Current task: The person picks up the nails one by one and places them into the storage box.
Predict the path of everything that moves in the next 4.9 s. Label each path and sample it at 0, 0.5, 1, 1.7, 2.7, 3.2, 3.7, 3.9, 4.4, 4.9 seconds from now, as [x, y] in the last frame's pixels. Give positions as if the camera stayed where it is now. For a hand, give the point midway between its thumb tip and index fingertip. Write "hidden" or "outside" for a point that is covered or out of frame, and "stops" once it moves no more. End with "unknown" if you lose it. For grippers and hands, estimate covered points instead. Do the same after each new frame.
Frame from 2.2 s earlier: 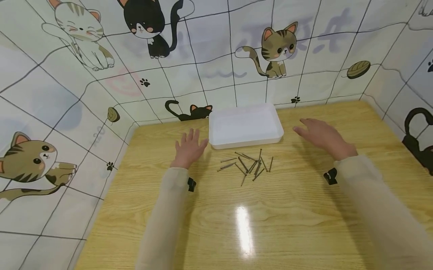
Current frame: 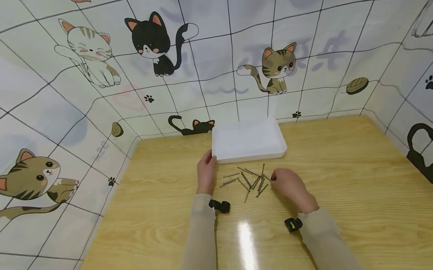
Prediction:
thin metal nail: [270, 177] [271, 177] [272, 177] [273, 175] [269, 154] [266, 139] [265, 133] [264, 134] [263, 135] [261, 139]
right hand: [275, 183] [275, 183] [275, 178] [276, 175] [270, 155] [268, 138] [268, 131] [267, 134] [265, 140] [265, 141]

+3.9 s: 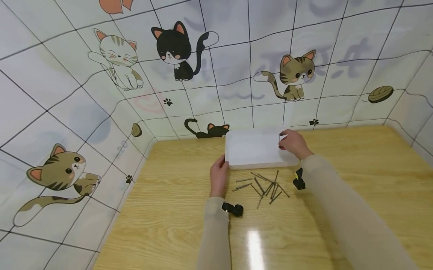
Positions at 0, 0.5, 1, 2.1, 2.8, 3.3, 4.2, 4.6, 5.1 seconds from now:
thin metal nail: [279, 140] [278, 141] [276, 145] [279, 149] stops
right hand: [283, 140] [281, 146] [280, 147] [281, 140] [288, 159] [287, 169] [283, 179] [282, 181] [281, 185]

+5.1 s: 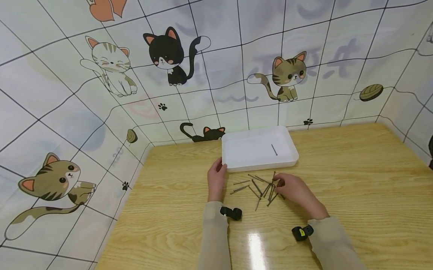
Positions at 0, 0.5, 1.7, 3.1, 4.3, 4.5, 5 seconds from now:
thin metal nail: [280, 192] [280, 193] [283, 197] [284, 193] [280, 184] [277, 180] [274, 165]
right hand: [277, 185] [278, 187] [284, 194] [290, 196] [280, 185] [278, 180] [276, 167]

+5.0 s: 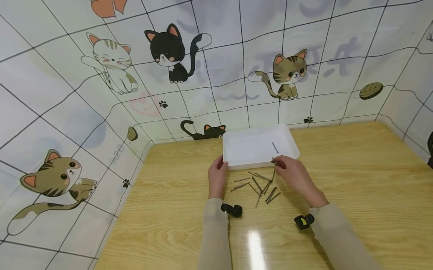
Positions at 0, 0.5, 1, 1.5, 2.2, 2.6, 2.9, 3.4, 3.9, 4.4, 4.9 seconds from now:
thin metal nail: [275, 163] [273, 151] [275, 146] [275, 148] [276, 148] [276, 148] [276, 148] [278, 148] [278, 151] stops
right hand: [277, 165] [275, 151] [278, 146] [278, 149] [280, 152] [281, 152] [281, 153] [284, 154] [283, 151] [282, 149] [277, 144]

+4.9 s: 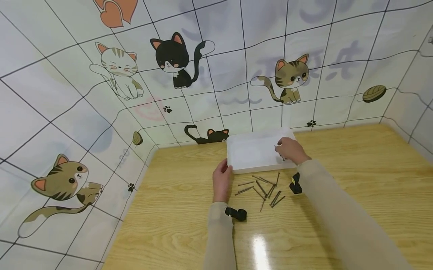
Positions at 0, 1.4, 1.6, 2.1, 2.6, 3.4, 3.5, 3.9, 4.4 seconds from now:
right hand: [280, 147] [284, 176] [286, 177] [283, 184] [282, 189] [282, 188] [283, 187] [280, 187] [279, 192]

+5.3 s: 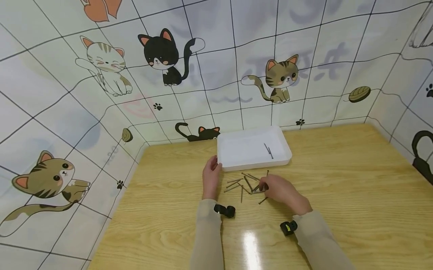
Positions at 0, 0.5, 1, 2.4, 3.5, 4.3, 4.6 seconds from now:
thin metal nail: [258, 187] [259, 187] [258, 186] [265, 175] [272, 141] [271, 145] [271, 145]
right hand: [266, 192] [265, 192] [264, 189] [266, 174] [275, 139] [275, 143] [275, 144]

